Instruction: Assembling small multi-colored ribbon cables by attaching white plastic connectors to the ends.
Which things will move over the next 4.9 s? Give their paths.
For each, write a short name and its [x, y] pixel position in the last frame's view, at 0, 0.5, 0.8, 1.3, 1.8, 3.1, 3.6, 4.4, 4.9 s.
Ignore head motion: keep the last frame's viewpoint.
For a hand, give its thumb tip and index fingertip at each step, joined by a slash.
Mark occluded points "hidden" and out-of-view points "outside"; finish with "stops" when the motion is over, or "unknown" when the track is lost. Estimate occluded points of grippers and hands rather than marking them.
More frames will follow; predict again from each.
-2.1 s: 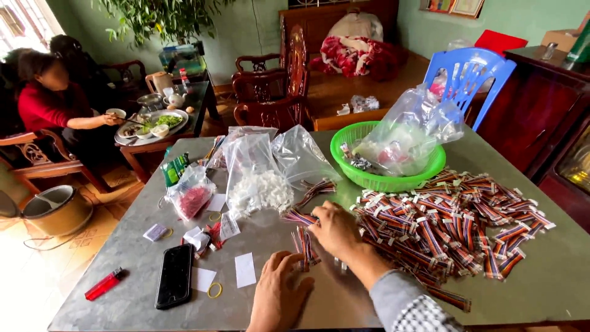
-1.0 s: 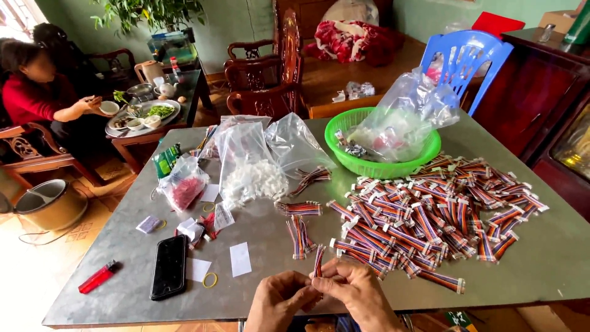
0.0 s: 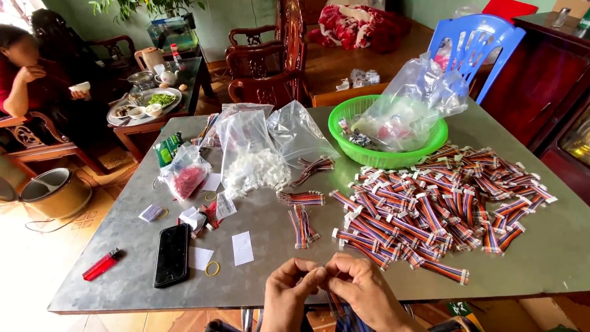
multi-colored ribbon cable: [332, 293] [321, 261] [330, 254] [332, 257] [329, 258] [331, 268] stops
handful of white connectors: hidden hidden hidden [257, 190] [262, 222] [256, 219] stops
left hand: [323, 271]/[319, 273] [315, 253]/[313, 264] [274, 202]/[278, 198] [269, 198]/[271, 201] [277, 229]/[267, 217] [312, 260]/[318, 257] [318, 274]/[323, 266] stops
right hand: [318, 278]/[319, 285] [318, 263]/[316, 269] [329, 258]/[328, 267] [328, 259]/[331, 269] [327, 260]/[328, 272] [328, 267]/[333, 279] [329, 274]/[331, 287] [329, 272]/[332, 287] [325, 273]/[324, 284]

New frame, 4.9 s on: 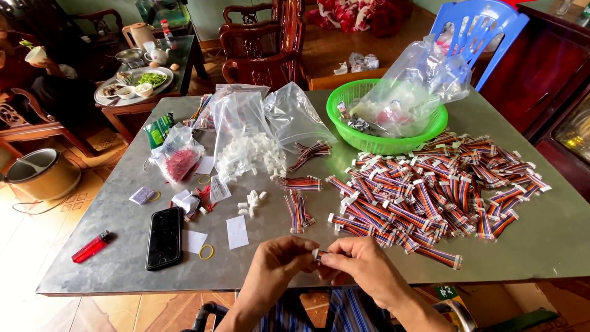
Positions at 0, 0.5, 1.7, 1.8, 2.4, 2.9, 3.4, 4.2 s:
multi-colored ribbon cable: [326, 255] [325, 256] [324, 254] [322, 253] [347, 199] [351, 199] stops
multi-colored ribbon cable: hidden hidden hidden hidden hidden [297, 181] [317, 213] [331, 276]
left hand: [315, 255]/[318, 250] [311, 250]/[316, 257] [314, 248]/[314, 260] [312, 245]/[314, 259] [307, 241]/[298, 216] [312, 250]/[305, 225] [316, 241]/[317, 246] [322, 268]/[320, 262]
right hand: [321, 257]/[320, 267] [318, 259]/[321, 271] [318, 257]/[323, 270] [317, 257]/[324, 269] [338, 208]/[345, 200] [312, 185]/[316, 187] [313, 233]/[314, 239] [325, 265]/[322, 273]

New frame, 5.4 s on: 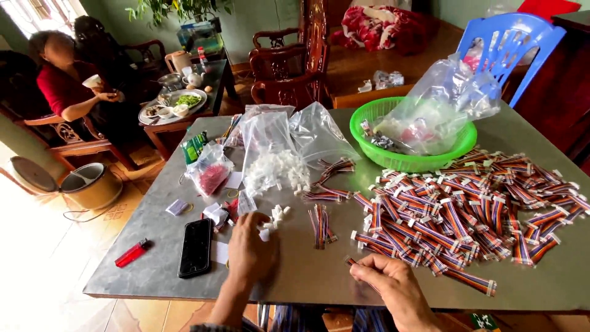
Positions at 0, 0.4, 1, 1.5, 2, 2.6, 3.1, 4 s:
multi-colored ribbon cable: [356, 265] [355, 266] [354, 271] [349, 276] stops
white plastic connector: [265, 234] [253, 225] [334, 268] [337, 271] [341, 276] [344, 281] [341, 279] [340, 278]
left hand: [272, 235]/[268, 223] [268, 223]/[266, 225] [329, 265]/[334, 268] [334, 265]/[342, 259] [336, 270]/[344, 266] [341, 282]/[347, 273] stops
right hand: [354, 269]/[353, 276] [353, 270]/[352, 278] [353, 273]/[349, 280] [349, 277]/[348, 286] [351, 278]/[359, 295] [353, 285]/[362, 300] [346, 282]/[355, 297] [344, 285]/[351, 297]

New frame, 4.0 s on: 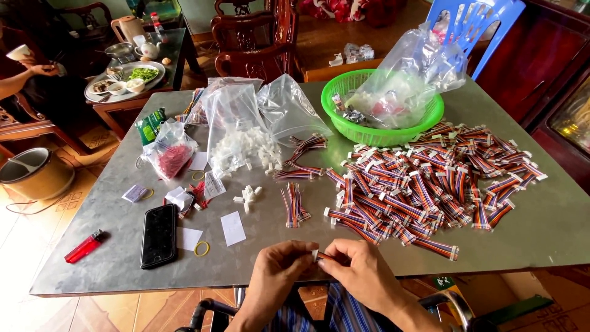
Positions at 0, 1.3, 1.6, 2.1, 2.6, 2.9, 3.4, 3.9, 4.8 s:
multi-colored ribbon cable: [325, 256] [318, 253] [319, 254] [338, 231] [351, 199] [339, 223] [322, 257] hidden hidden
multi-colored ribbon cable: hidden hidden hidden hidden hidden hidden hidden [309, 169] [316, 220]
white plastic connector: [315, 255] hidden hidden [328, 228] [339, 197] [326, 222] [315, 256] hidden hidden
left hand: [313, 257]/[320, 248] [310, 248]/[313, 261] [311, 246]/[309, 262] [290, 227]/[278, 210] unknown
right hand: [320, 261]/[326, 273] [311, 258]/[310, 268] [315, 257]/[324, 272] [334, 233]/[337, 246] [346, 201]/[343, 205] [338, 233]/[332, 237] [321, 255]/[329, 268] [326, 165]/[321, 162] [309, 240]/[309, 249]

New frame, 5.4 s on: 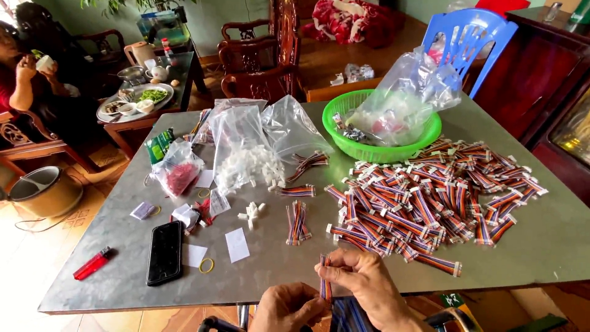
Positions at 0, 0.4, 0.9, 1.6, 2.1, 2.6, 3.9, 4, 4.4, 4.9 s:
multi-colored ribbon cable: [325, 279] [321, 300] [328, 298] [329, 259] [331, 258] [328, 260] [328, 272] stops
white plastic connector: hidden hidden hidden hidden [243, 235] [317, 257] [317, 272] stops
left hand: [323, 298]/[325, 302] [318, 276]/[315, 279] [323, 277]/[321, 279] [301, 253]/[290, 245] [258, 225]/[255, 226] [310, 258]/[311, 259] [314, 270]/[322, 261] [315, 271]/[322, 262] stops
right hand: [318, 269]/[318, 273] [309, 285]/[309, 292] [315, 284]/[328, 296] [328, 265]/[328, 275] [331, 261]/[337, 274] [327, 261]/[323, 269] [326, 273]/[329, 288] [326, 275]/[328, 288] [327, 274]/[335, 289] [324, 273]/[330, 286]

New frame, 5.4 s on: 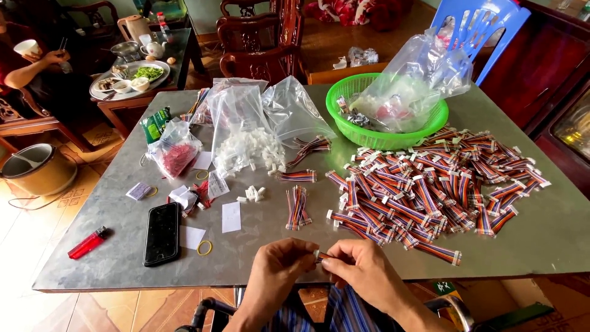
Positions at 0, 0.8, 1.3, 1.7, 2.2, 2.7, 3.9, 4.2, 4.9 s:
multi-colored ribbon cable: [326, 257] [326, 254] [323, 257] [321, 255] [321, 255] [352, 178] hidden hidden hidden
multi-colored ribbon cable: hidden hidden hidden hidden hidden [300, 198] [306, 187] [300, 194] [323, 240]
left hand: [315, 258]/[318, 250] [310, 250]/[318, 247] [314, 253]/[320, 262] [311, 246]/[313, 260] [313, 249]/[311, 259] [306, 223]/[288, 219] [298, 217]/[285, 224] [303, 223]/[299, 209] [327, 260]/[330, 270]
right hand: [323, 262]/[327, 276] [321, 260]/[321, 270] [318, 259]/[318, 270] [316, 262]/[321, 273] [318, 257]/[321, 270] [308, 191]/[304, 184] [314, 179]/[314, 181] [318, 191]/[316, 192] [318, 258]/[314, 260]

